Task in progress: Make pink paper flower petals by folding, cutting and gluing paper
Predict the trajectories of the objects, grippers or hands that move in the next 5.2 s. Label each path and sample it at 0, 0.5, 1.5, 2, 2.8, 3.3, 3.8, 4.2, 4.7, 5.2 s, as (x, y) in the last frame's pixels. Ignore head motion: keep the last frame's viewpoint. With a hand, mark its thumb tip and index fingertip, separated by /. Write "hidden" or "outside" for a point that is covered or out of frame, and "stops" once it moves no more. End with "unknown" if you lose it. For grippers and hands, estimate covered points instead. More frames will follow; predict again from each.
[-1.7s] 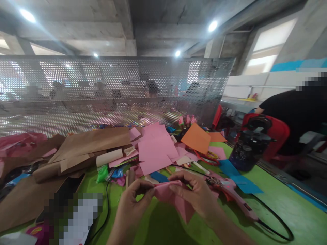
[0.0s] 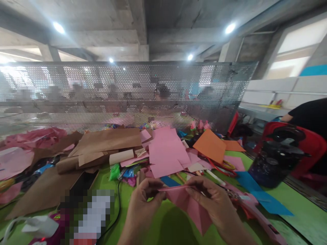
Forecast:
small pink folding paper: (187, 201) (184, 203) (188, 212) (185, 211) (185, 212) (185, 216) (179, 197) (178, 195) (172, 190) (173, 189)
left hand: (166, 191)/(162, 185) (164, 193)/(161, 185) (168, 194)/(168, 196) (166, 194)/(168, 200) (168, 200)/(170, 207) (170, 203)/(172, 208) (164, 191)/(166, 198) (167, 189)/(165, 199) (162, 184)/(161, 195) (160, 186)/(161, 182)
right hand: (187, 187)/(187, 186) (185, 190)/(183, 183) (181, 194)/(179, 197) (180, 195)/(179, 200) (181, 198)/(184, 203) (179, 199)/(182, 205) (185, 189)/(184, 169) (183, 191)/(181, 183) (188, 186)/(188, 170) (186, 192)/(184, 174)

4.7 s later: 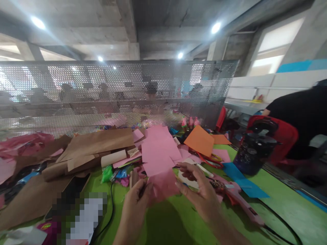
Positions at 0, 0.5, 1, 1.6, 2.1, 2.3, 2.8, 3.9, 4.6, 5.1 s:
small pink folding paper: (163, 186) (164, 185) (168, 188) (166, 190) (166, 190) (166, 190) (166, 192) (177, 208) (179, 212) (171, 199)
left hand: (153, 181)/(153, 192) (152, 183)/(153, 180) (155, 185)/(157, 179) (156, 185)/(159, 179) (158, 188)/(162, 181) (158, 189)/(161, 180) (158, 189)/(162, 180) (168, 191)/(173, 201) (171, 194)/(177, 198) (165, 187)/(169, 188)
right hand: (178, 180)/(178, 166) (176, 186)/(174, 170) (173, 193)/(167, 173) (174, 189)/(166, 176) (173, 186)/(167, 177) (173, 187)/(166, 179) (172, 188)/(166, 178) (176, 191)/(168, 187) (176, 192)/(169, 188) (178, 191)/(166, 183)

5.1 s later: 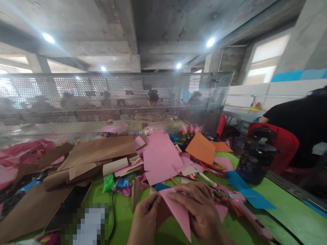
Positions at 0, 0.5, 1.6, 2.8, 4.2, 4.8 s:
small pink folding paper: (175, 209) (170, 203) (170, 191) (162, 207) (167, 211) (167, 216)
right hand: (181, 200)/(169, 192) (181, 202)/(168, 196) (176, 203)/(168, 200) (178, 195)/(176, 181) (176, 190)/(177, 194) (168, 208)/(169, 212)

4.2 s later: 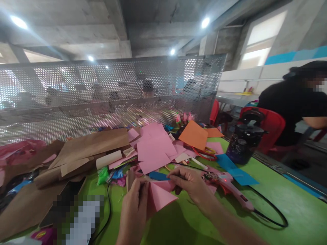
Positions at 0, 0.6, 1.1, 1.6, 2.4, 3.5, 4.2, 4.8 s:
small pink folding paper: (159, 195) (160, 200) (162, 193) (162, 195) (157, 192) (160, 192) (166, 173) (159, 193)
left hand: (147, 182)/(150, 186) (154, 191)/(159, 193) (159, 189)/(156, 201) (160, 201)/(159, 204) (157, 186)/(159, 193) (157, 189)/(158, 199) (161, 190)/(160, 202) (155, 184)/(158, 186)
right hand: (168, 176)/(169, 179) (160, 193)/(161, 196) (163, 186)/(165, 190) (162, 191)/(163, 191) (164, 184)/(169, 186) (164, 182)/(169, 191) (172, 172)/(175, 177) (164, 183)/(168, 188)

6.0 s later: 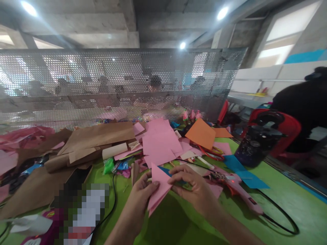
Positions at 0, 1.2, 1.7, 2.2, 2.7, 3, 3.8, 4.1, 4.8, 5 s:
small pink folding paper: (159, 186) (169, 189) (170, 188) (172, 195) (172, 198) (173, 204) (173, 187) (174, 185) (174, 189) (174, 190)
left hand: (160, 179)/(158, 174) (168, 185)/(167, 175) (172, 193)/(169, 191) (169, 200)/(168, 201) (167, 200)/(165, 203) (163, 183)/(175, 196) (164, 183)/(164, 187) (161, 183)/(162, 186) (157, 181)/(158, 187) (157, 182)/(158, 188)
right hand: (173, 184)/(170, 182) (171, 183)/(174, 185) (171, 183)/(173, 184) (173, 180)/(174, 181) (174, 178)/(174, 177) (179, 177)/(179, 177) (173, 184)/(174, 183) (176, 180)/(174, 176) (175, 180)/(174, 178) (176, 180)/(173, 179)

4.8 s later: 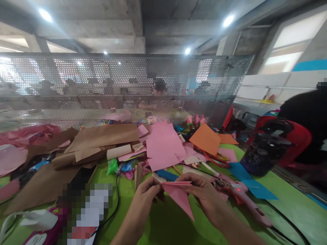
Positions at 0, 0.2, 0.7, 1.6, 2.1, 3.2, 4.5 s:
small pink folding paper: (178, 193) (179, 195) (179, 195) (167, 182) (169, 188) (169, 182) (176, 173)
left hand: (161, 185)/(162, 191) (161, 185)/(162, 191) (159, 179)/(170, 187) (158, 175)/(161, 178) (168, 186)/(166, 199) (169, 183)/(168, 190) (157, 175)/(161, 190)
right hand: (180, 185)/(179, 183) (180, 184)/(178, 184) (181, 185)/(176, 185) (173, 187)/(172, 186) (174, 190)/(175, 192) (176, 185)/(174, 181) (185, 173)/(188, 183)

